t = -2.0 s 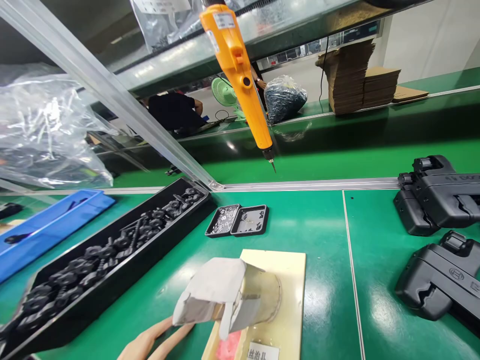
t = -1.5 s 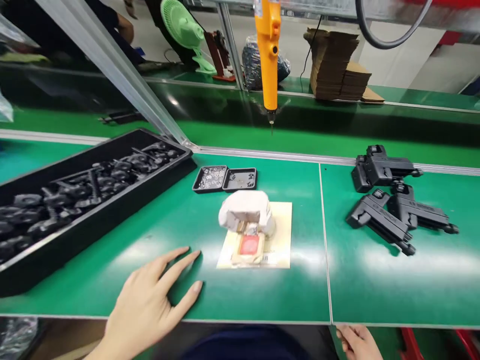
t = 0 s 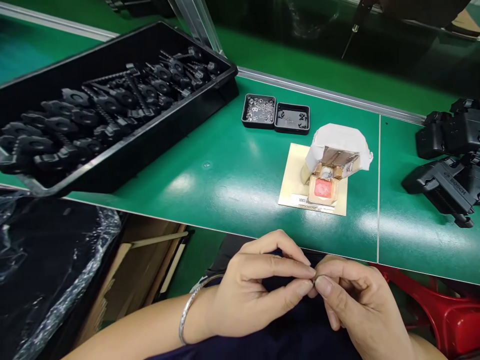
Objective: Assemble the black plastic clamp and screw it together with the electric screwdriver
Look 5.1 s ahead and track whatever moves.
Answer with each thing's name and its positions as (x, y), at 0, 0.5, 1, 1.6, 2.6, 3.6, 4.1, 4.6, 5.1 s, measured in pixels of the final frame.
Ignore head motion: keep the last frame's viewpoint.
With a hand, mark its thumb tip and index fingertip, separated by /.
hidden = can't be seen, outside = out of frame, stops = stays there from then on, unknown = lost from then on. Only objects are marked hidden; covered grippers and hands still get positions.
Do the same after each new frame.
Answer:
left hand: (309, 280)/(319, 280) (307, 279)/(315, 280) (305, 283)/(312, 282) (306, 303)/(310, 302) (279, 273)/(285, 278) (274, 234)/(272, 222) (282, 269)/(275, 246) (277, 263)/(270, 237) (264, 303)/(270, 311)
right hand: (312, 279)/(301, 288) (315, 274)/(299, 287) (310, 278)/(302, 303) (315, 293)/(318, 319) (314, 254)/(312, 257) (310, 238)/(312, 242) (333, 261)/(325, 258) (345, 283)/(337, 281) (312, 263)/(302, 265)

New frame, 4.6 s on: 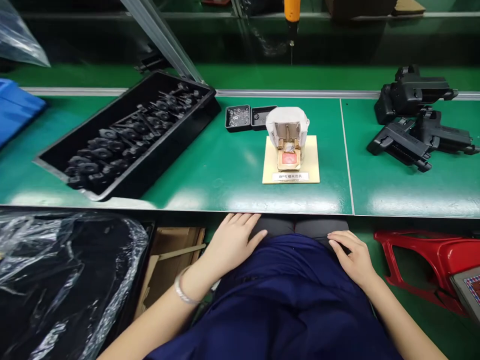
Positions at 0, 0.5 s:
left hand: (270, 230)/(264, 215) (257, 252)/(265, 261)
right hand: (332, 239)/(326, 239) (303, 230)/(295, 233)

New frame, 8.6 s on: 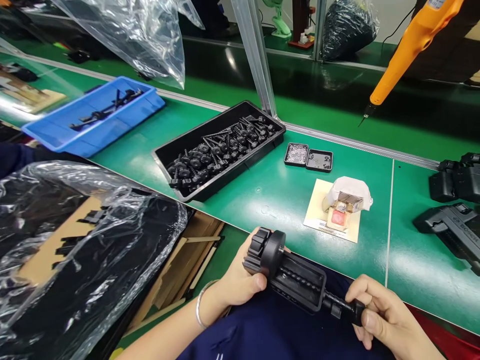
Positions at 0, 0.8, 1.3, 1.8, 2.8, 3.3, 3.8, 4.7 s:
black threaded knob bolt: (351, 311) (353, 307) (348, 316) (347, 295) (344, 297) (341, 296) stops
right hand: (365, 312)/(347, 309) (363, 290)/(349, 305) (354, 321)/(339, 314) (342, 323)/(338, 271) (348, 303)/(340, 295) (341, 302)/(341, 290) (339, 302)/(339, 281) (339, 301)/(336, 293)

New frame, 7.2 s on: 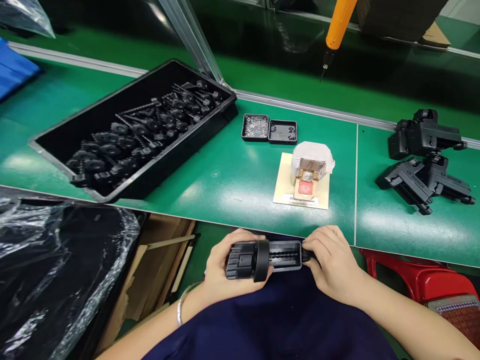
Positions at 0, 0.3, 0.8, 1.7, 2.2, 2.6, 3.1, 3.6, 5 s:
black plastic clamp: (265, 259) (266, 261) (263, 256) (335, 169) (319, 173) (303, 172) (304, 181) (297, 175) (303, 182)
left hand: (266, 261)/(258, 241) (267, 264)/(260, 242) (265, 259)/(256, 239) (282, 203)/(280, 160) (320, 187)/(324, 155) (301, 186)/(304, 167) (300, 187)/(306, 159) (308, 188)/(305, 152) (296, 186)/(306, 158)
right hand: (310, 255)/(305, 256) (307, 265)/(304, 261) (307, 260)/(299, 250) (324, 181)/(358, 136) (327, 183)/(329, 142) (325, 138)/(319, 142) (253, 135)/(254, 137) (255, 135)/(253, 138) (300, 141)/(293, 146)

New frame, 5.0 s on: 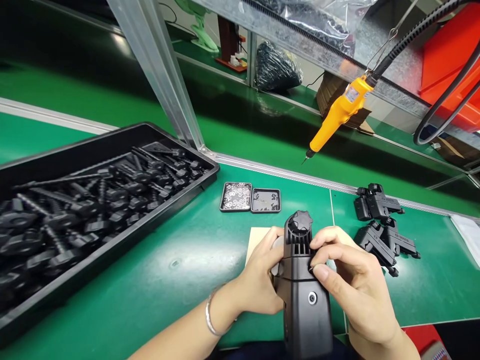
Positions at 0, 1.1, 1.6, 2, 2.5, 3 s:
black plastic clamp: (304, 282) (307, 275) (308, 270) (308, 273) (308, 277) (307, 281)
left hand: (293, 282)/(306, 255) (294, 288)/(304, 260) (294, 290)/(300, 266) (293, 289)/(301, 266) (295, 284)/(306, 261) (295, 279)/(306, 261)
right hand: (314, 265)/(311, 278) (276, 201)/(272, 203) (275, 199)/(276, 201) (269, 202)/(269, 203) (307, 213)/(308, 216) (301, 270)/(312, 282)

